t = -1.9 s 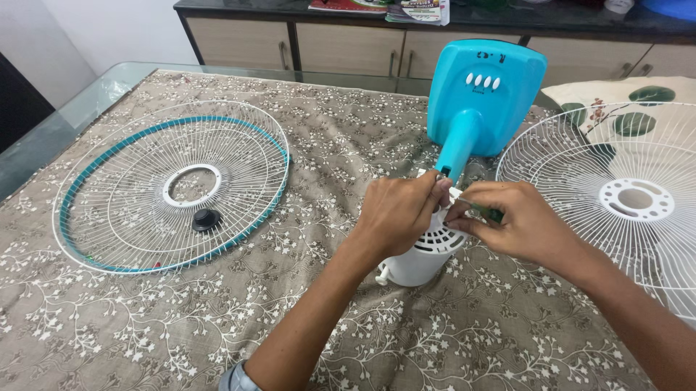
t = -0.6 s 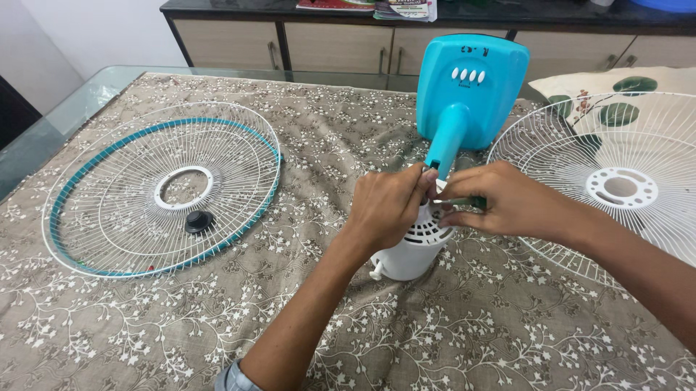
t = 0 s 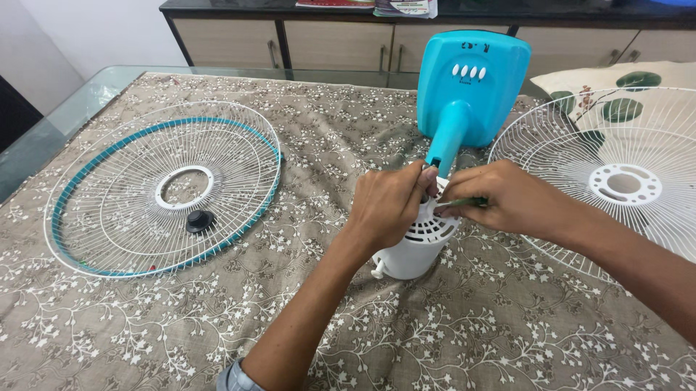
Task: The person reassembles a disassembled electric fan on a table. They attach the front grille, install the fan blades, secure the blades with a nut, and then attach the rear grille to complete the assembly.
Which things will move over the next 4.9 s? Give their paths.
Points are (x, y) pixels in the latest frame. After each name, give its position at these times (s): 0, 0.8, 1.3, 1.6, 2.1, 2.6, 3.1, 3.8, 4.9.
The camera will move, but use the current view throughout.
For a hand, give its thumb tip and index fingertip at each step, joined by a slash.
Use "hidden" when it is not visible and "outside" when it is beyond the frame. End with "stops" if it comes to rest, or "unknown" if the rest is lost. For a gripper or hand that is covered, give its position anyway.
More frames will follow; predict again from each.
green-handled screwdriver: (470, 202) (474, 204) (470, 207) (469, 205) (471, 205) (464, 210) (470, 204) (480, 186) (455, 200)
right hand: (451, 221)/(438, 210) (453, 220)/(436, 210) (452, 225)/(435, 211) (445, 233)/(440, 212) (447, 228)/(439, 215) (456, 225)/(434, 214) (456, 221)/(436, 210) (476, 216)/(471, 186) (489, 196)/(460, 188)

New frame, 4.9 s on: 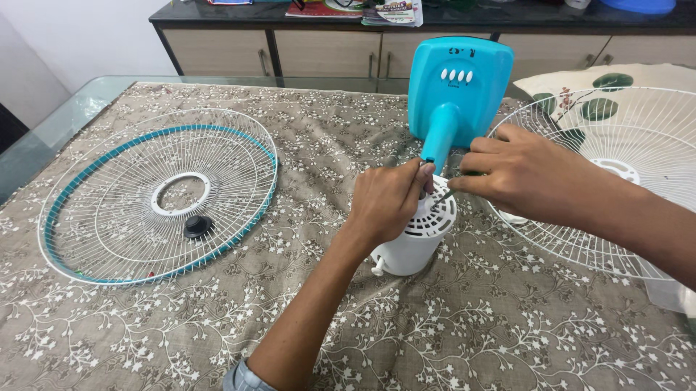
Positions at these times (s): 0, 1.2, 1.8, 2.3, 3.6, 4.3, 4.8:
turquoise fan body with white motor housing: (439, 142) (442, 133) (440, 132) (444, 136) (439, 134) (451, 128) (439, 131)
green-handled screwdriver: (449, 194) (436, 202) (441, 195) (439, 202) hidden (445, 195) (436, 199)
left hand: (429, 167)/(424, 189) (426, 173)/(415, 185) (429, 169)/(423, 187) (427, 171)/(419, 185) (424, 173)/(418, 184) (435, 170)/(434, 161) (396, 148)/(419, 172)
right hand: (481, 190)/(453, 184) (471, 183)/(452, 172) (478, 187)/(461, 177) (476, 189)/(449, 181) (458, 181)/(461, 185) (463, 187)/(452, 175) (473, 189)/(449, 177)

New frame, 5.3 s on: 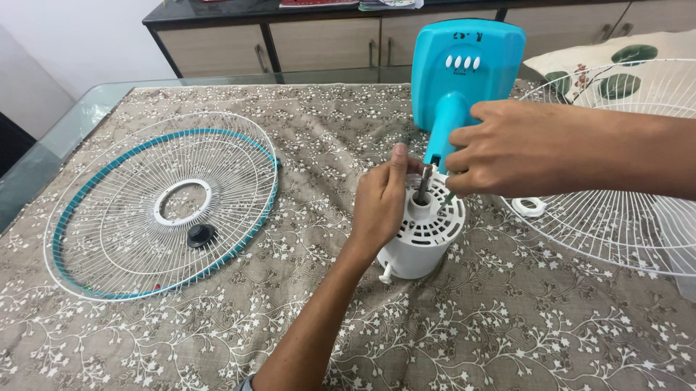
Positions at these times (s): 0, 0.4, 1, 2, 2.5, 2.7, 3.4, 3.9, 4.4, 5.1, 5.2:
green-handled screwdriver: (450, 197) (452, 197) (451, 198) (452, 197) (448, 207) (455, 208) (485, 198) (506, 191) (487, 237) (520, 284) (525, 286)
left hand: (400, 145)/(425, 170) (399, 147)/(423, 175) (399, 148)/(423, 176) (402, 147)/(424, 174) (392, 142)/(425, 171) (401, 145)/(431, 176) (405, 144)/(432, 176) (345, 176)/(343, 177) (302, 225)/(300, 222) (448, 279)/(442, 241) (464, 279)/(463, 239)
right hand: (491, 187)/(466, 177) (486, 187)/(458, 180) (492, 188)/(456, 181) (498, 186)/(466, 178) (481, 189)/(481, 176) (477, 191)/(490, 184) (464, 202)/(488, 192) (504, 208)/(500, 194) (465, 232)/(468, 223) (467, 281)/(463, 259) (472, 280)/(466, 259)

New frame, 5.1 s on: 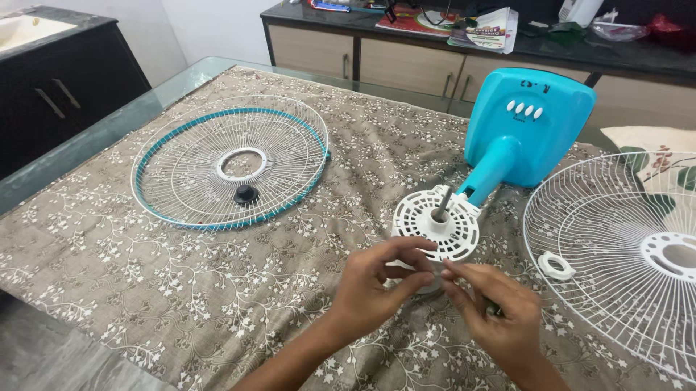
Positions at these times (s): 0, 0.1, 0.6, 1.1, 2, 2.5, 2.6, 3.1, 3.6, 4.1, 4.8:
turquoise fan body with white motor housing: (488, 172) (488, 172) (488, 172) (469, 163) (448, 158) (445, 156) (445, 157) (452, 158) (453, 158) (451, 164) (459, 169)
green-handled screwdriver: (495, 308) (497, 309) (546, 256) (499, 216) (518, 204) (499, 231) (507, 221) (519, 241) (517, 233) (567, 204) (539, 256)
small metal screw: (440, 274) (448, 275) hidden hidden (498, 190) (485, 205) (491, 196) (509, 205) (504, 199) (541, 174) hidden
left hand: (427, 276)/(432, 243) (440, 279)/(449, 245) (421, 263)/(402, 176) (423, 282)/(422, 201) (436, 289)/(421, 205) (441, 289)/(421, 207) (441, 293)/(423, 210) (442, 294)/(427, 219) (444, 297)/(426, 217) (442, 302)/(425, 216) (474, 312)/(445, 217)
right hand: (448, 292)/(450, 270) (452, 291)/(451, 269) (520, 237)/(509, 236) (493, 206)/(473, 215) (508, 182)/(492, 194) (496, 197)/(478, 205) (502, 193)/(481, 203) (523, 203)/(496, 208) (519, 196)/(494, 200) (556, 165)/(534, 184) (525, 233)/(502, 241)

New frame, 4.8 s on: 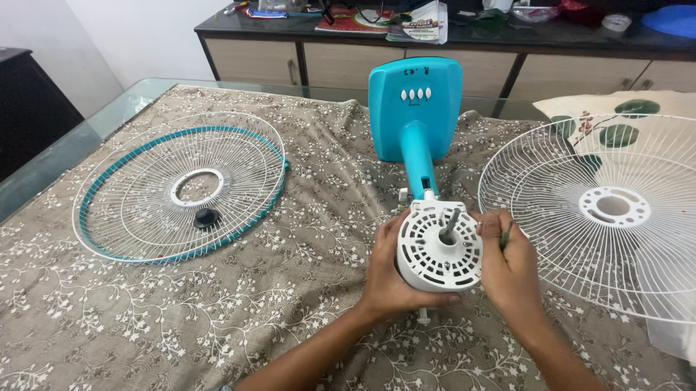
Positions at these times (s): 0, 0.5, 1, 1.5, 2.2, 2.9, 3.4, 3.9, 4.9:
turquoise fan body with white motor housing: (419, 163) (424, 166) (436, 167) (416, 164) (418, 163) (428, 172) (439, 170) (456, 148) (415, 173)
green-handled screwdriver: (505, 237) (509, 239) (439, 261) (431, 228) (428, 231) (426, 234) (454, 193) (436, 191) (428, 198)
left hand: (454, 301)/(413, 213) (482, 311)/(411, 207) (384, 283)/(385, 174) (353, 282)/(353, 180) (363, 185)/(358, 188) (406, 291)/(336, 209) (397, 282)/(364, 213) (356, 248)/(327, 168) (331, 225)/(293, 172)
right hand: (489, 217)/(469, 227) (498, 214)/(477, 235) (433, 236)/(411, 253) (420, 210)/(401, 203) (401, 219)/(397, 220) (420, 216)/(407, 217) (450, 172)/(438, 179) (464, 161)/(451, 166) (416, 180)/(411, 191)

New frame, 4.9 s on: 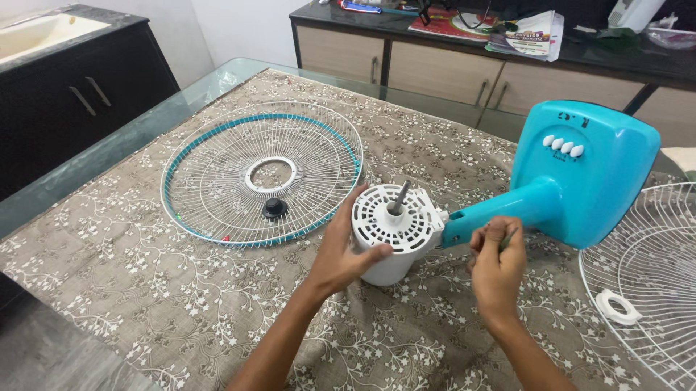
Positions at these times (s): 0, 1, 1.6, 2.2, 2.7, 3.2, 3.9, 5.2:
turquoise fan body with white motor housing: (500, 214) (484, 175) (465, 166) (470, 167) (474, 167) (481, 170) (482, 177) (477, 180)
green-handled screwdriver: (505, 242) (447, 203) (452, 206) (447, 205) (449, 205) (449, 202) (442, 197) (434, 213)
left hand: (394, 250)/(363, 183) (391, 188)/(390, 186) (388, 182)/(389, 188) (398, 191)/(399, 196) (397, 193)/(401, 199) (388, 198)/(389, 192) (416, 243)/(391, 200) (412, 239)/(393, 202)
right hand: (495, 219)/(486, 230) (418, 212)/(412, 200) (420, 214)/(412, 198) (420, 212)/(415, 197) (420, 213)/(415, 197) (415, 210)/(410, 198) (413, 202)/(409, 184) (410, 215)/(405, 199)

